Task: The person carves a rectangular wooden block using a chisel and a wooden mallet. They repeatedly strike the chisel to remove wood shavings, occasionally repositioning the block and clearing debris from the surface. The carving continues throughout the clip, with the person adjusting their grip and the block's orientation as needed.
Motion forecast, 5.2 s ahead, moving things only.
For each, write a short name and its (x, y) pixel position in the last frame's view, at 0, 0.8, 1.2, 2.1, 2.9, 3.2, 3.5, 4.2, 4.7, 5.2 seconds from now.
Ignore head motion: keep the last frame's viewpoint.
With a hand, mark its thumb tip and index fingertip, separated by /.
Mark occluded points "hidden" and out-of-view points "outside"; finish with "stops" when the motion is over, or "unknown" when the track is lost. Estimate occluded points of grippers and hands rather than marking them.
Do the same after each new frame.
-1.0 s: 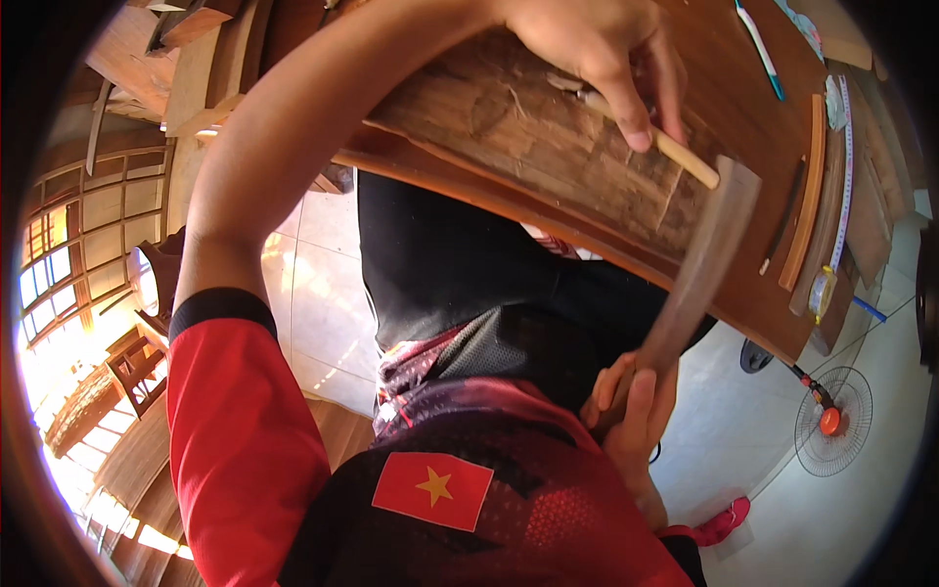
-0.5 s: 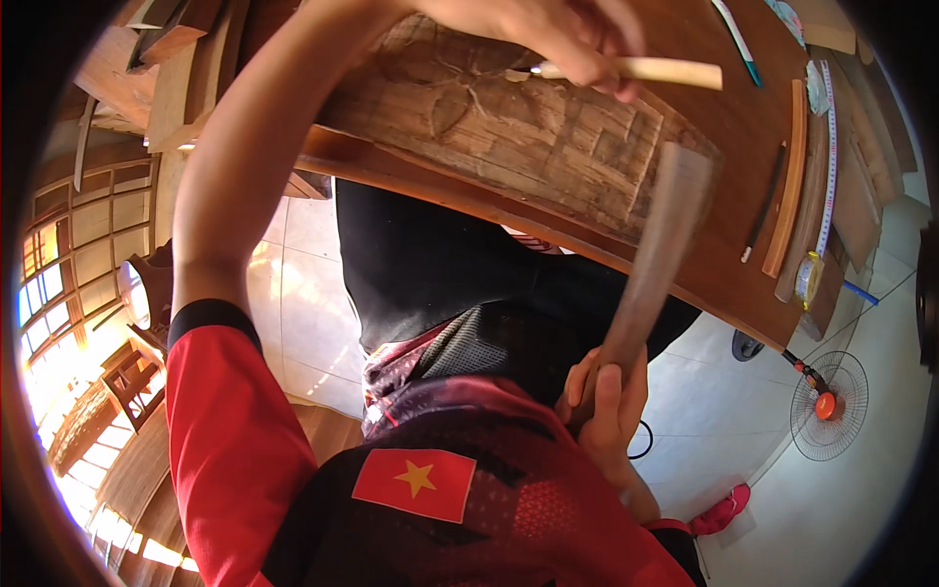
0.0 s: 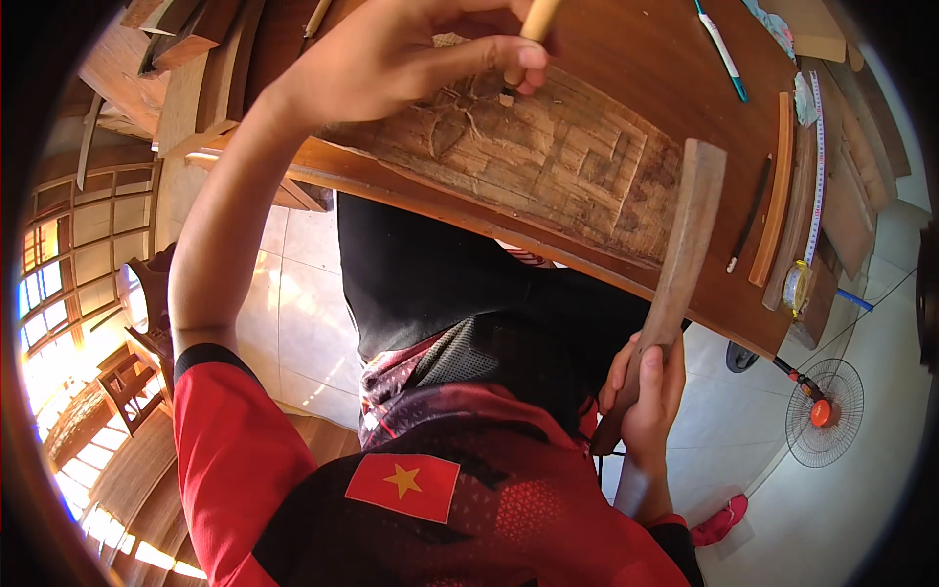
chisel with pale wooden handle: (530, 35) (603, 82) (606, 109) (425, 9) (487, 56) (492, 75) (461, 111) outside outside outside
long flat wooden mallet stick: (672, 293) (744, 243) (705, 243) (714, 222) (691, 187) (687, 184) (674, 185) (693, 177) (701, 179) (706, 192)
left hand: (533, 63)/(550, 57) (604, 93)/(611, 92) (621, 116)/(605, 117) outside/(470, 16) (474, 95)/(492, 82) (466, 100)/(490, 79) (456, 111)/(466, 95) (493, 8)/(461, 1) outside (517, 22)/(511, 19)
right hand: (655, 343)/(637, 337) (736, 283)/(706, 277) (702, 285)/(675, 287) (697, 280)/(699, 283) (682, 252)/(694, 256) (677, 250)/(689, 255) (672, 249)/(682, 250) (686, 239)/(687, 243) (693, 239)/(694, 243) (696, 251)/(696, 254)

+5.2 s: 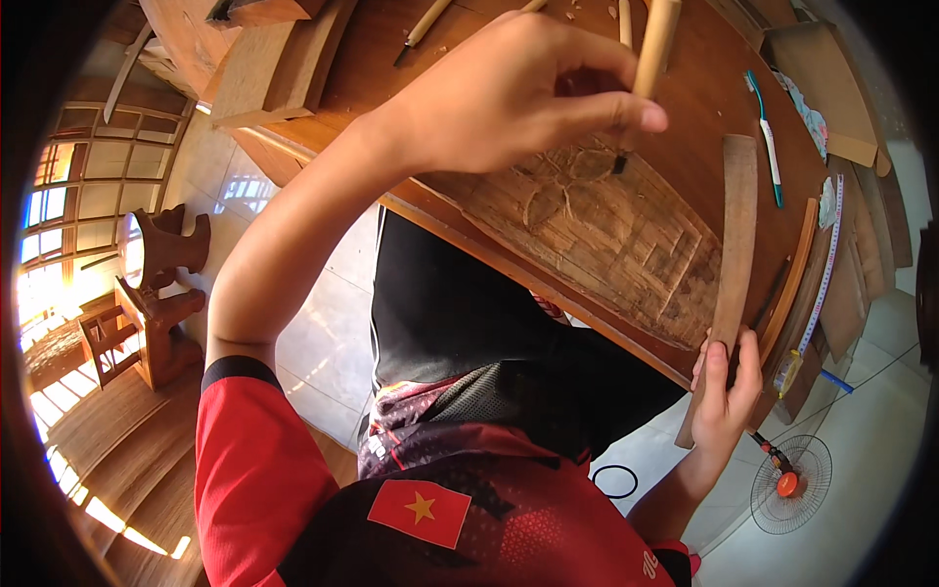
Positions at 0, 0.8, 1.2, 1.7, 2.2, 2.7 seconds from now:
chisel with pale wooden handle: (644, 81) (603, 108) (606, 101) (600, 99) (588, 88) (592, 95)
long flat wooden mallet stick: (734, 291) (755, 240) (757, 186) (744, 165) (780, 186) (757, 200)
left hand: (644, 124)/(629, 110) (597, 148)/(590, 124) (602, 153)/(598, 127) (610, 130)/(593, 114) (604, 95)/(587, 108) (589, 125)/(587, 111)
right hand: (715, 340)/(713, 341) (737, 340)/(756, 324) (763, 296)/(796, 269) (774, 222)/(782, 186) (772, 232)/(769, 227) (762, 265)/(765, 236)

